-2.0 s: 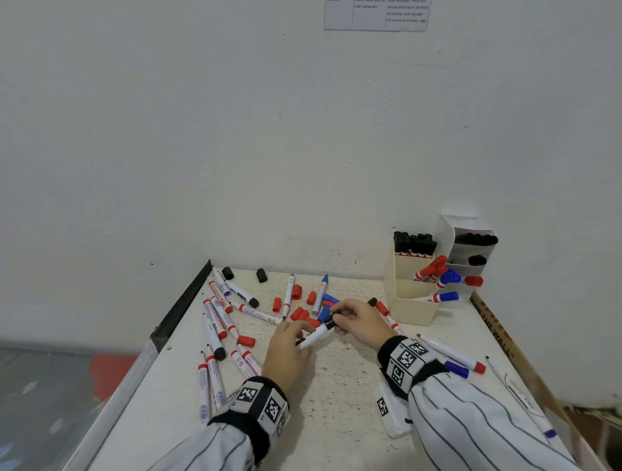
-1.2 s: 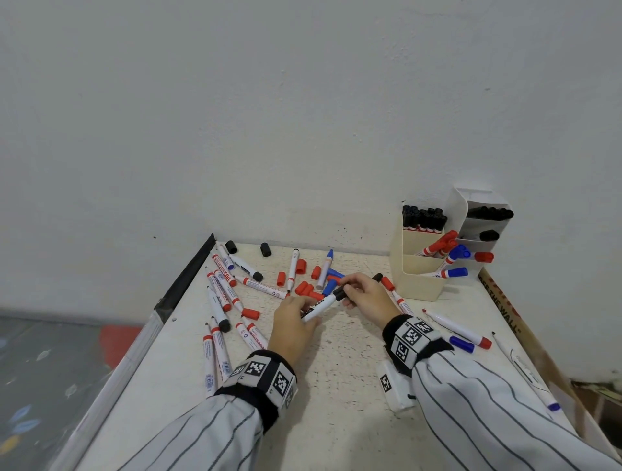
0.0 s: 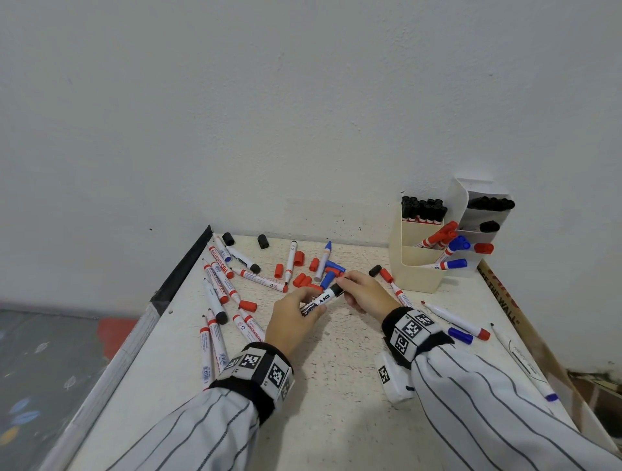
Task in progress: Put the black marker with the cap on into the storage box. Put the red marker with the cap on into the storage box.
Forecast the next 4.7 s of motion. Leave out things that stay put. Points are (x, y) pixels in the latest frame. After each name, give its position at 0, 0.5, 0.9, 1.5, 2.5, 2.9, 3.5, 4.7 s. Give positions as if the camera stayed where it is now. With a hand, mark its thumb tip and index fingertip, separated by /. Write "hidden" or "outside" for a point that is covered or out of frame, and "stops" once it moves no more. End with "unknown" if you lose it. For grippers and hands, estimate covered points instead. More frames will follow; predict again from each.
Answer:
white marker with black label and black cap: (321, 300) (333, 291) (336, 290) (341, 293) (371, 263) (513, 212) (481, 225) (479, 226)
red-labelled white marker: (263, 281) (263, 281) (263, 281) (263, 281) (263, 281) (258, 278) (274, 299) (227, 293)
left hand: (325, 303)/(324, 291) (342, 285)/(340, 274) (347, 280)/(344, 288) (352, 285)/(347, 304) (308, 262)/(312, 282) (285, 283)/(273, 285) (280, 285)/(273, 288) (237, 287)/(234, 272)
right hand: (338, 277)/(334, 287) (346, 261)/(350, 277) (351, 261)/(356, 276) (355, 266)/(359, 281) (386, 235)/(385, 236) (527, 208)/(532, 194) (490, 228)/(487, 223) (312, 300)/(305, 279)

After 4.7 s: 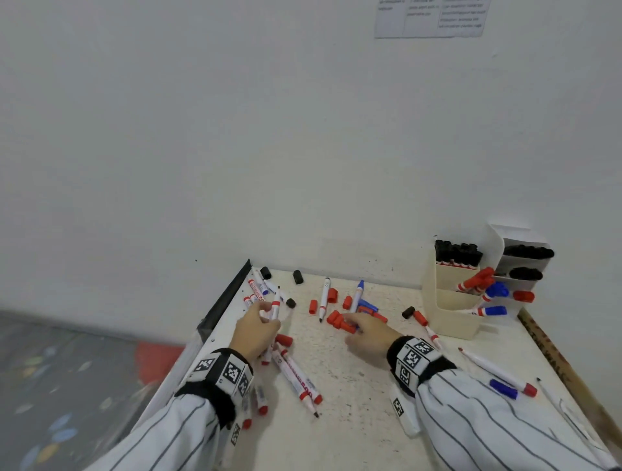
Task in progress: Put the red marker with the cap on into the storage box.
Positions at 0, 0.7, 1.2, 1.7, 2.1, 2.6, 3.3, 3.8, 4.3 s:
red-labelled white marker: (271, 325) (284, 327) (303, 337) (315, 332) (324, 328) (324, 328) (469, 265) (467, 277) (464, 281)
red marker cap: hidden hidden (328, 315) (336, 319) (337, 318) (332, 322) (491, 242) (479, 265) hidden
red-labelled white marker: (294, 383) (294, 383) (294, 383) (294, 383) (294, 383) (294, 383) (312, 378) (327, 341) (312, 349)
left hand: (278, 321)/(275, 306) (280, 330)/(288, 319) (301, 341)/(307, 328) (322, 332)/(321, 326) (328, 319)/(327, 341) (330, 322)/(324, 350) (305, 371)/(306, 364) (327, 346)/(316, 348) (317, 335)/(311, 343)
right hand: (348, 338)/(340, 316) (344, 310)/(342, 313) (327, 318)/(320, 306) (334, 296)/(346, 325) (338, 297)/(345, 323) (329, 305)/(334, 327) (483, 238)/(482, 234) (476, 267)/(475, 264) (470, 288)/(476, 263)

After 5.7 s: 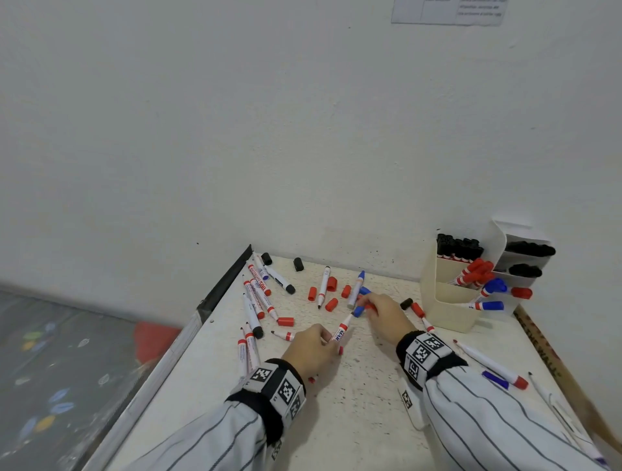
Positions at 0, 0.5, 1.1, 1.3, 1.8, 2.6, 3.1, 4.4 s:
red-labelled white marker: (338, 334) (357, 339) (366, 339) (370, 338) (369, 330) (454, 256) (453, 271) hidden
red marker cap: hidden (382, 327) (386, 329) (386, 325) (380, 320) (482, 243) (470, 260) hidden
black-tipped marker with red label: (323, 286) (323, 286) (323, 286) (323, 286) (323, 286) (323, 286) (324, 284) (342, 259)
black marker cap: (406, 304) (406, 304) (406, 304) (406, 304) (406, 304) (406, 304) (406, 304) (400, 284)
left hand: (338, 338)/(332, 342) (346, 341)/(346, 343) (367, 344)/(366, 345) (371, 342)/(371, 355) (370, 332)/(376, 349) (327, 309)/(325, 295) (327, 307)/(330, 299) (348, 251)/(344, 242)
right hand: (368, 306)/(358, 306) (383, 332)/(374, 324) (384, 307)/(391, 333) (384, 305)/(390, 327) (374, 304)/(382, 322) (489, 237)/(483, 233) (469, 255)/(469, 253) (399, 284)/(392, 275)

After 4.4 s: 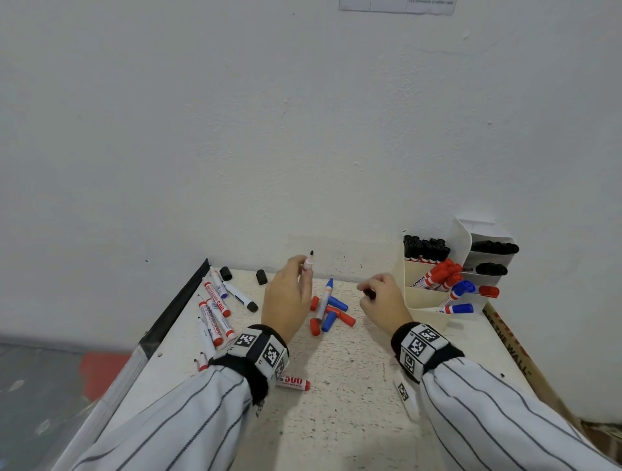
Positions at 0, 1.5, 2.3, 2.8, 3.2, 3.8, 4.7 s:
red-labelled white marker: (286, 382) (286, 382) (286, 382) (312, 412) (324, 304) (326, 293) (328, 294)
black-tipped marker with red label: (305, 272) (321, 335) (320, 323) (414, 252) (434, 229) stops
black marker cap: (369, 293) (335, 319) (347, 298) (440, 230) (463, 203) (453, 196) (459, 197)
left hand: (310, 265)/(306, 255) (323, 325)/(324, 352) (293, 322)/(294, 334) (301, 360)/(294, 357) (322, 319)/(322, 313) (328, 312)/(328, 310) (328, 315)/(328, 313)
right hand: (368, 293)/(360, 285) (330, 295)/(337, 322) (345, 283)/(346, 301) (429, 227)/(426, 225) (460, 206)/(455, 200) (457, 202)/(446, 196) (460, 200)/(450, 195)

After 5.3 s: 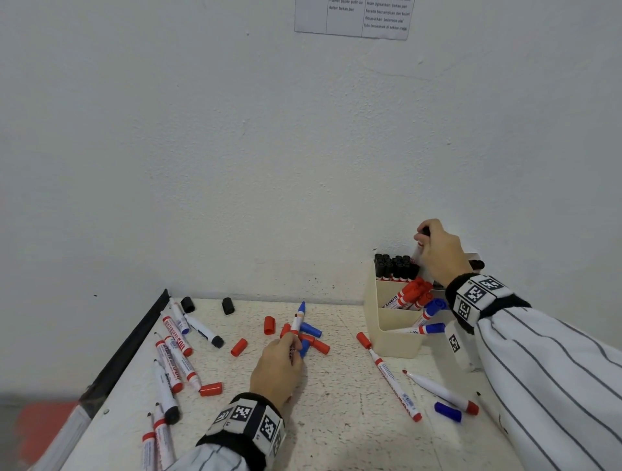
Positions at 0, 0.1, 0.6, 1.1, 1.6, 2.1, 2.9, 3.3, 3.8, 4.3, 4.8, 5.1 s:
black-tipped marker with red label: (418, 251) (418, 250) (405, 244) (406, 246) (386, 252) (403, 241) (396, 241) (396, 241) (388, 243) (382, 236) (387, 242) (378, 247)
black marker cap: (426, 231) (428, 228) (424, 217) (425, 215) (404, 226) (419, 218) (407, 214) (404, 211) (395, 219) (401, 205) (396, 220) (383, 230)
right hand: (428, 238)/(420, 230) (430, 236)/(423, 226) (421, 219)/(415, 216) (422, 217)/(416, 212) (402, 225)/(397, 225) (418, 219)/(410, 217) (413, 223)/(400, 214) (409, 225)/(399, 210) (386, 219)/(395, 214) (398, 205)/(400, 200) (390, 220)/(394, 216) (376, 233)/(384, 226)

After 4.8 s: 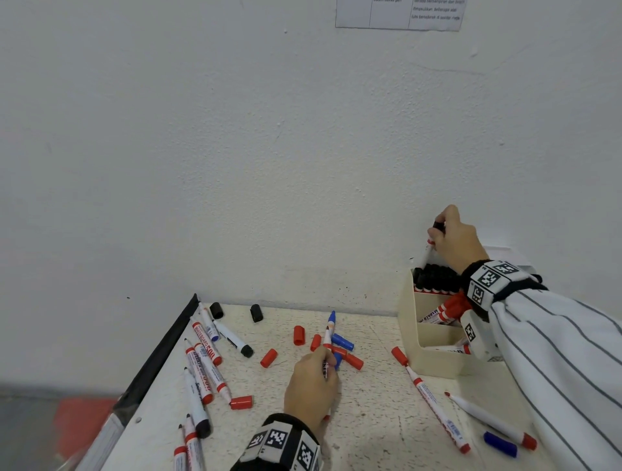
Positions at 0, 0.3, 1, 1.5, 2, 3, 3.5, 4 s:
black-tipped marker with red label: (428, 252) (417, 256) (417, 260) (416, 261) (415, 261) hidden hidden hidden
black marker cap: (438, 227) (422, 238) (425, 247) (428, 248) (428, 250) hidden hidden hidden
left hand: (336, 359)/(337, 358) (336, 359)/(337, 357) (333, 357)/(335, 357) (335, 358)/(336, 358) (334, 357)/(335, 356) (329, 351)/(329, 341) stops
right hand: (432, 228)/(437, 223) (415, 242)/(423, 233) (420, 245)/(425, 242) (422, 248)/(425, 247) (417, 250)/(427, 247) (423, 258)/(421, 261) (422, 262)/(417, 264) (416, 264)/(415, 268)

